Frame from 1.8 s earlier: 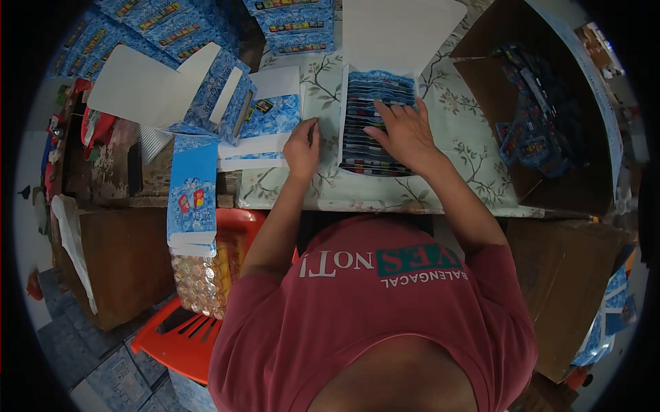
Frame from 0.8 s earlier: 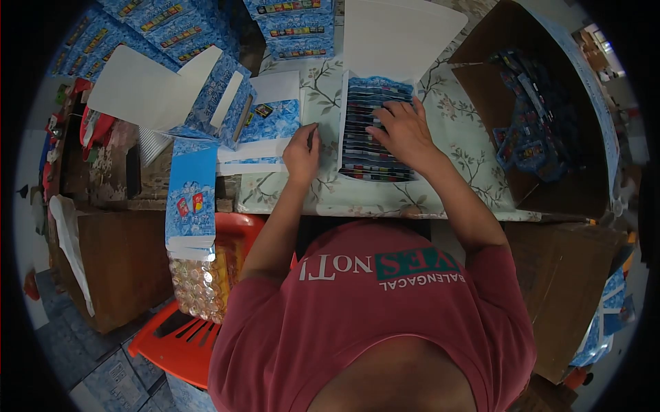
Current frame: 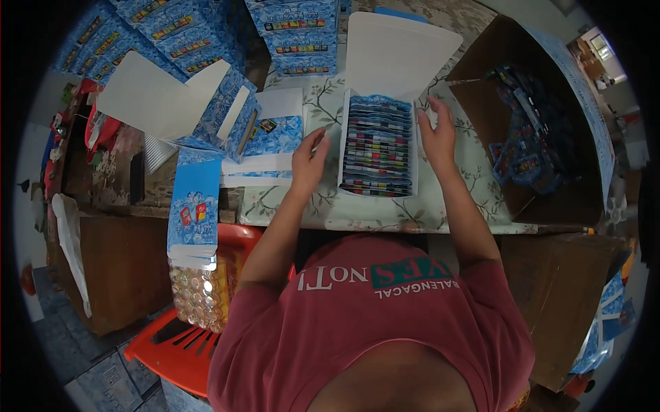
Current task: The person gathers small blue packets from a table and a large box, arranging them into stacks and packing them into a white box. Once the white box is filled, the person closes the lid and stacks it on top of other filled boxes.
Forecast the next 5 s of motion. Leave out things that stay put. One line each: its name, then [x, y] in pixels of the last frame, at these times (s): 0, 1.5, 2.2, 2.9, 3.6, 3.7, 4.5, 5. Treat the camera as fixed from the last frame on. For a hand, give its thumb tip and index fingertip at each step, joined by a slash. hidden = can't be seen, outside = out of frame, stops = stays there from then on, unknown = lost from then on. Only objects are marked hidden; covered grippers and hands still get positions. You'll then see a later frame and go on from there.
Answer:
blue printed box filled with packets: [378, 143] [382, 152] [380, 151] outside outside stops
closed blue printed box: [400, 14] [400, 14] [400, 14] [400, 14] [404, 32] [405, 32] hidden hidden
left hand: [324, 140]/[321, 131] [355, 191]/[365, 168] [355, 192]/[329, 143] outside [387, 38]/[368, 32] [395, 36]/[377, 33] unknown
right hand: [411, 115]/[422, 100] [398, 194]/[395, 179] [412, 183]/[421, 161] outside [420, 45]/[422, 48] [425, 47]/[424, 49] unknown

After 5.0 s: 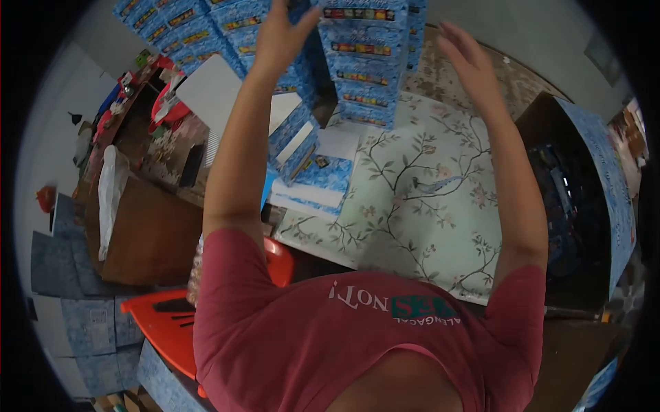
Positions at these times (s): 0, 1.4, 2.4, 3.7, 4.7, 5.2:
stack of small blue packets: hidden hidden [463, 240] [458, 236] [430, 263] [442, 260]
left hand: [317, 17]/outside [406, 199]/[408, 198] [449, 244]/[451, 217] [447, 233]/[442, 199] [408, 267]/[416, 247] [421, 266]/[434, 247]
right hand: [442, 41]/[440, 24] [554, 182]/[558, 175] [490, 253]/[488, 234] [495, 228]/[501, 232] [473, 247]/[465, 232] [464, 211]/[465, 200]

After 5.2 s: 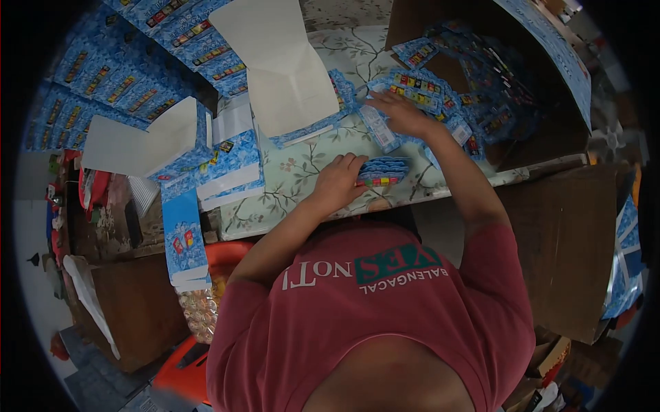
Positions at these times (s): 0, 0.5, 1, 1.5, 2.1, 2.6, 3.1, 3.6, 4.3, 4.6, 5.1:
stack of small blue packets: [382, 171] [367, 178] [369, 174] [368, 172] [378, 167] [378, 171] [373, 170] [367, 158] [301, 119] [312, 123] [292, 119]
left hand: [364, 188]/[365, 162] [351, 194]/[351, 172] [350, 192]/[348, 157] [356, 189]/[355, 160] [362, 188]/[361, 148] [361, 189]/[363, 157] [356, 194]/[356, 156] [361, 177]/[345, 131] [272, 126]/[265, 118] [268, 119]/[267, 116] [287, 124]/[264, 109]
right hand: [382, 113]/[376, 103] [401, 129]/[380, 124] [350, 123]/[355, 128] [347, 85]/[354, 79] [408, 74]/[414, 65] [409, 98]/[418, 95] [375, 142]/[381, 134] [384, 186]/[377, 142] [307, 126]/[304, 97] [268, 120]/[286, 114] [448, 141]/[460, 119]

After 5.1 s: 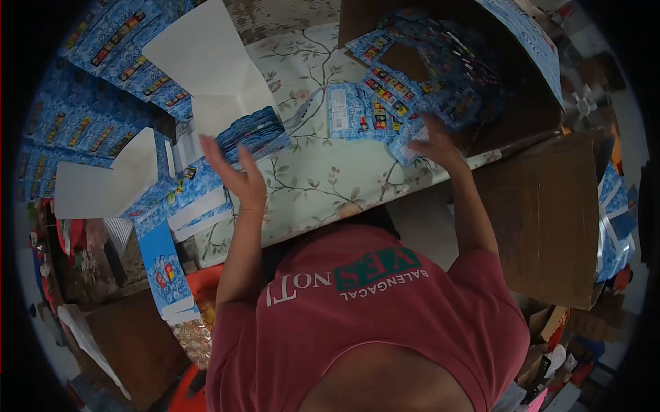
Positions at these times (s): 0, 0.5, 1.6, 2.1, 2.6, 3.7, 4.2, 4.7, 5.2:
stack of small blue packets: hidden [385, 154] [331, 179] [320, 173] [317, 189] [344, 161] [355, 168] [356, 169] [356, 163]
left hand: [241, 146]/[216, 135] [356, 159]/[387, 152] [312, 179]/[308, 155] [303, 195]/[297, 186] [306, 203]/[296, 189] [342, 177]/[329, 145] [343, 191]/[340, 151] stops
right hand: [413, 134]/[422, 109] [390, 78]/[405, 68] [323, 163]/[315, 143] [353, 109]/[354, 92] [335, 134]/[335, 100] [354, 109]/[358, 107] [369, 104]/[375, 94] [363, 113]/[374, 98] [362, 130]/[368, 117]

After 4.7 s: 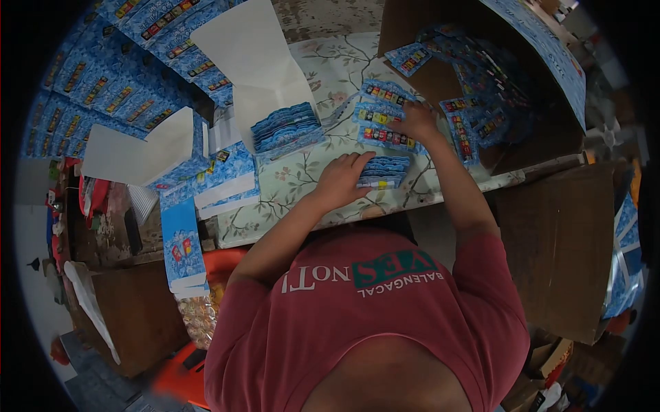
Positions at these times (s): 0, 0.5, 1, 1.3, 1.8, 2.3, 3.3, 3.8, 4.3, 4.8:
stack of small blue packets: [384, 172] [384, 167] [374, 175] [375, 168] [255, 78] [281, 116] [282, 104] stops
thin stack of small blue packets: hidden hidden hidden hidden hidden hidden [391, 115] [377, 141] [377, 143] [373, 157]
left hand: [366, 189]/[373, 154] [365, 191]/[371, 155] [368, 192]/[343, 142] [370, 183]/[343, 133] [247, 131]/[239, 126] [246, 132]/[247, 125] [394, 123]/[385, 101] [368, 157]/[354, 141] [370, 150]/[354, 128] [364, 161]/[361, 157]
right hand: [396, 121]/[408, 108] [394, 137]/[400, 126] [393, 198]/[388, 159] [392, 189]/[388, 152] [273, 95]/[272, 63] [244, 114]/[260, 107] [422, 93]/[422, 67] [410, 105]/[419, 89] [415, 109]/[418, 107] [408, 104]/[410, 98]

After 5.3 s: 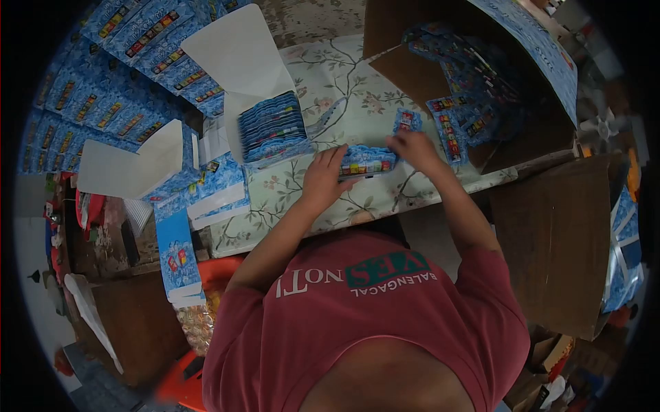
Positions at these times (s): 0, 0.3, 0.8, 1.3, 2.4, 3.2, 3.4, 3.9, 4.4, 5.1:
open blue box with white interior: [267, 124] [267, 124] [267, 124] [268, 122] [314, 139] stops
stack of small blue packets: [275, 142] [275, 142] [275, 142] [275, 142] [319, 169] [317, 174] stops
stack of small blue packets: [269, 112] [269, 112] [269, 112] [269, 112] [310, 142] [309, 143] [309, 147] stops
thin stack of small blue packets: [367, 162] [366, 169] [342, 172] [233, 81] [298, 115] [300, 115] [299, 121] [312, 119] stops
small blue packet: [450, 137] [450, 137] [450, 137] [450, 137] [450, 137] [450, 137] [450, 137] [440, 135] [430, 133] [401, 154]
left hand: [353, 177]/[347, 152] [354, 178]/[351, 157] [355, 184]/[321, 147] [229, 129]/[215, 124] [271, 146]/[266, 157] [263, 144]/[261, 158] [269, 144]/[263, 156] [304, 119]/[290, 102] [323, 124]/[318, 114] [313, 139]/[299, 114]
right hand: [387, 145]/[395, 144] [374, 130]/[387, 121] [361, 187]/[358, 158] [257, 90]/[252, 65] [351, 125]/[366, 133] [349, 118]/[359, 125] [346, 115]/[357, 126] [435, 115]/[447, 108] [430, 147]/[443, 128] [411, 152]/[417, 150]

